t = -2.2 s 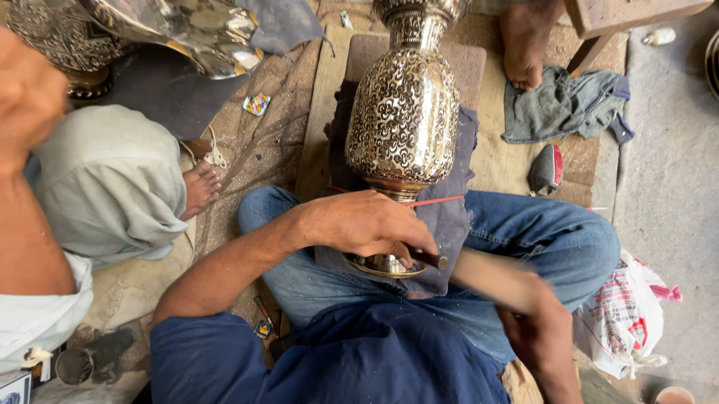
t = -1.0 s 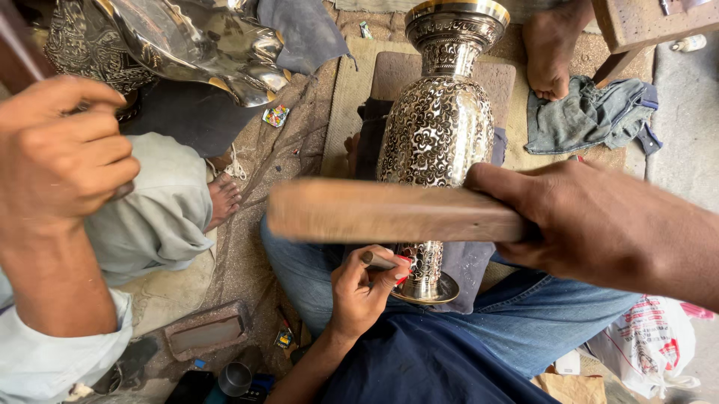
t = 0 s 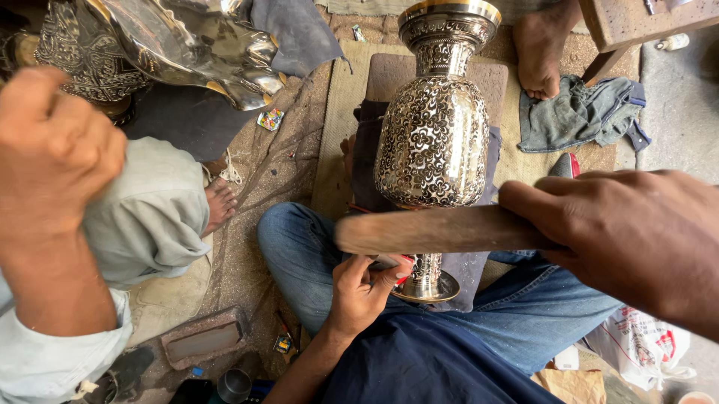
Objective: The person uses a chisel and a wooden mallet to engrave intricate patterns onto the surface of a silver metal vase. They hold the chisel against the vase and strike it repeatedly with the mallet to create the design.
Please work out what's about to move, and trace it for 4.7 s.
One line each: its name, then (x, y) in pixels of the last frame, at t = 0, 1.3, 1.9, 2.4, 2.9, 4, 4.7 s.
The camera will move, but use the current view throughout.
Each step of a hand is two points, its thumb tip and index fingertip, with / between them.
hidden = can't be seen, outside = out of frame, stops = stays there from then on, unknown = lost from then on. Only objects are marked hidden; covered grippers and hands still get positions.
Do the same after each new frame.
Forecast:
wooden mallet stick: (511, 228) (525, 206) (511, 193) (481, 207) (500, 214) (505, 219) (513, 239)
small metal chisel: (388, 259) (386, 256) (384, 236) hidden hidden hidden hidden
left hand: (405, 269)/(400, 257) (397, 261)/(388, 250) (403, 239)/(393, 231) (398, 247)/(391, 240) (398, 246)/(386, 252) (399, 242)/(391, 234) (404, 249)/(397, 241)
right hand: (528, 243)/(518, 213) (530, 218)/(505, 184) (532, 209)/(527, 166) (489, 214)/(465, 162) (535, 235)/(479, 179) (528, 219)/(498, 181) (538, 242)/(511, 204)

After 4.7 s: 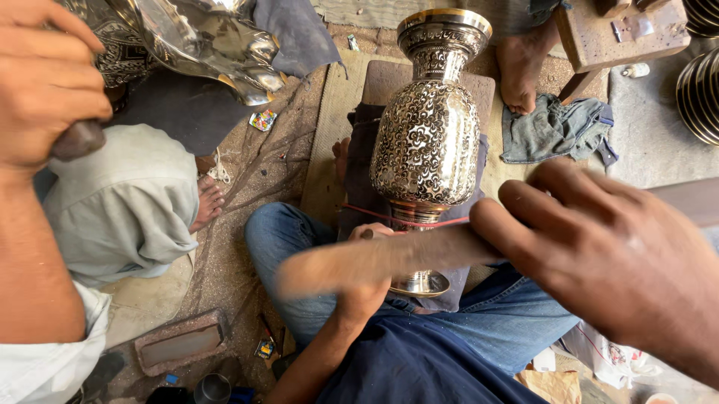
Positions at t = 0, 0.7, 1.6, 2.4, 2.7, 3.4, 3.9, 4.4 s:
wooden mallet stick: (506, 238) (523, 224) (522, 231) (506, 225) (544, 230) (553, 232) (583, 192) (495, 208)
small metal chisel: hidden (391, 241) (393, 241) (400, 236) (401, 239) (390, 230) (407, 242) (407, 243)
left hand: (398, 252)/(392, 244) (411, 245)/(404, 232) (411, 246)/(404, 226) (415, 245)/(407, 230) (415, 245)/(407, 232) (410, 245)/(403, 222) (418, 254)/(414, 230) (418, 257)/(415, 234)
right hand: (529, 240)/(503, 204) (550, 244)/(542, 186) (552, 243)/(531, 215) (544, 251)/(537, 219) (533, 238)/(526, 211) (549, 251)/(546, 221) (536, 250)/(549, 212) (534, 262)/(539, 233)

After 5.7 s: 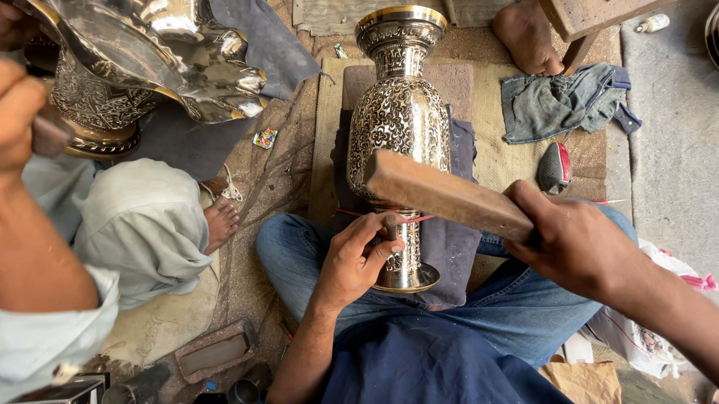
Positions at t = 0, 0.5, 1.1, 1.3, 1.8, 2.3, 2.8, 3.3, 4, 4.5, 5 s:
wooden mallet stick: (466, 204) (490, 200) (526, 182) (513, 212) (537, 223) (503, 211) (537, 228) (537, 231) (560, 232) (500, 232) (520, 239)
small metal chisel: (391, 230) (389, 234) (388, 233) (386, 232) (386, 234) (385, 232) (386, 237) (388, 239) (357, 213) (387, 246) (391, 241)
left hand: (402, 243)/(396, 221) (403, 246)/(396, 226) (395, 247)/(396, 225) (395, 247)/(396, 223) (395, 247)/(393, 226) (395, 247)/(393, 220) (395, 249)/(395, 224) (397, 251)/(396, 228) (373, 234)/(373, 213) (393, 260)/(395, 231) (392, 260)/(396, 229)
right hand: (512, 242)/(516, 209) (514, 242)/(525, 212) (539, 246)/(558, 214) (537, 243)/(540, 198) (531, 242)/(540, 207) (550, 245)/(555, 216) (545, 249)/(550, 226) (546, 255)/(548, 220) (498, 264)/(514, 243) (532, 267)/(537, 232) (552, 285)/(575, 251)

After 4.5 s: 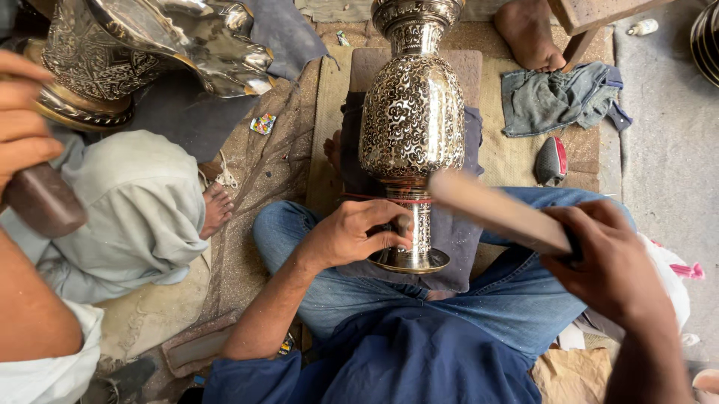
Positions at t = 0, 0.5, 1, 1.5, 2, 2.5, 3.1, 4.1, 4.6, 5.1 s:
wooden mallet stick: (511, 219) (531, 225) (544, 251) (534, 241) (544, 253) (551, 258) (530, 234) (429, 150) (493, 150) (482, 160)
small metal chisel: (402, 228) (406, 223) (406, 226) (409, 224) (407, 227) (404, 229) (348, 198) (368, 225) stops
left hand: (407, 243)/(410, 213) (406, 243)/(412, 211) (409, 241)/(411, 217) (409, 243)/(414, 218) (408, 245)/(415, 219) (408, 244)/(412, 222) (377, 217)/(372, 203) (386, 231)/(375, 221) stops
right hand: (542, 254)/(549, 218) (561, 270)/(586, 238) (578, 277)/(585, 252) (580, 283)/(588, 254) (583, 282)/(587, 248) (579, 282)/(591, 250) (568, 278)/(582, 250) (436, 161)/(426, 125) (470, 162)/(457, 145) (483, 169)/(484, 155)

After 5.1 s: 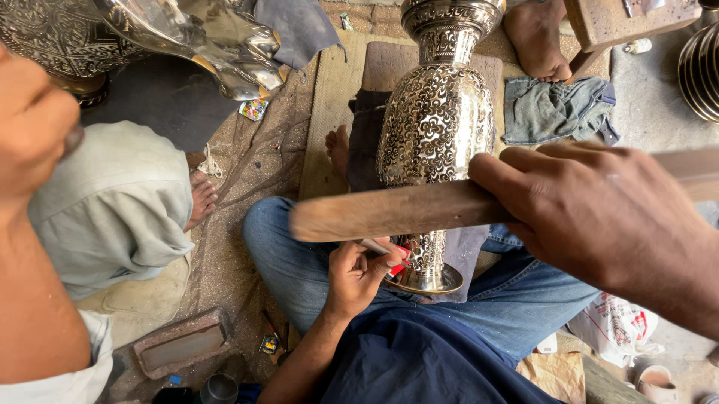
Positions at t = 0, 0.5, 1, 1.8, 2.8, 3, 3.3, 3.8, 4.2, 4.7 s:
wooden mallet stick: (511, 200) (516, 211) (526, 204) (509, 179) (602, 331) (603, 322) (604, 318) (610, 282) (639, 246) (519, 217)
small metal chisel: (380, 248) (381, 250) (380, 248) (357, 236) outside outside outside (378, 226) (413, 235) (418, 235)
engraved silver vase with round rim: (436, 135) (436, 135) (436, 135) (436, 135) (412, 133) (409, 133) (425, 137) stops
left hand: (394, 258)/(388, 246) (393, 259)/(386, 240) (393, 259)/(389, 244) (371, 239)/(363, 224) outside/(416, 15) (463, 6)/outside outside (401, 239)/(391, 213) (421, 258)/(417, 226) (425, 259)/(427, 223)
right hand: (514, 211)/(513, 193) (534, 217)/(513, 192) (534, 212)/(525, 193) (516, 196)/(522, 176) (493, 291)/(503, 285) (497, 289)/(503, 282) (495, 289)/(503, 282) (500, 276)/(504, 265) (551, 268)/(562, 234) (568, 259)/(569, 233)

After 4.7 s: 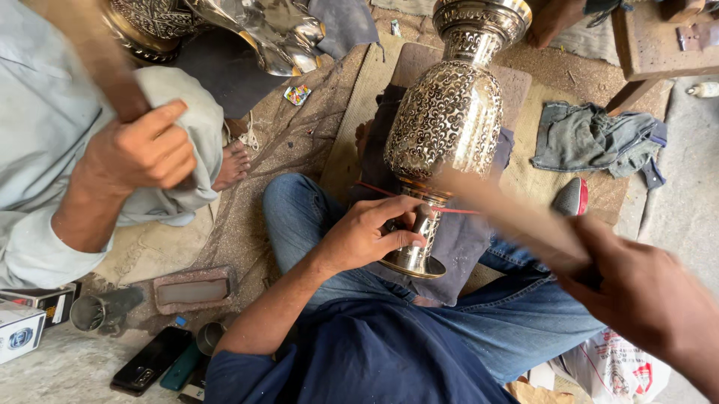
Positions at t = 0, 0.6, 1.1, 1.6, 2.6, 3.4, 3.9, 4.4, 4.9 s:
wooden mallet stick: (522, 224) (529, 236) (524, 244) (529, 238) (539, 221) (534, 267) (528, 257) (536, 251) (530, 258)
small metal chisel: (420, 220) (422, 223) (422, 227) (423, 226) (428, 243) stops
left hand: (423, 244)/(430, 210) (420, 245)/(428, 213) (421, 248)/(430, 217) (420, 249)/(431, 214) (434, 256)/(429, 231) (435, 258)/(437, 224) (435, 260)/(437, 229) (437, 259)/(440, 230) (440, 257)/(440, 233)
right hand: (564, 272)/(569, 247) (571, 284)/(572, 253) (565, 287)/(569, 249) (569, 293)/(572, 261) (570, 279)/(587, 246) (567, 298)/(576, 267) (567, 298)/(577, 266) (574, 305)/(580, 280) (567, 299)/(573, 268)

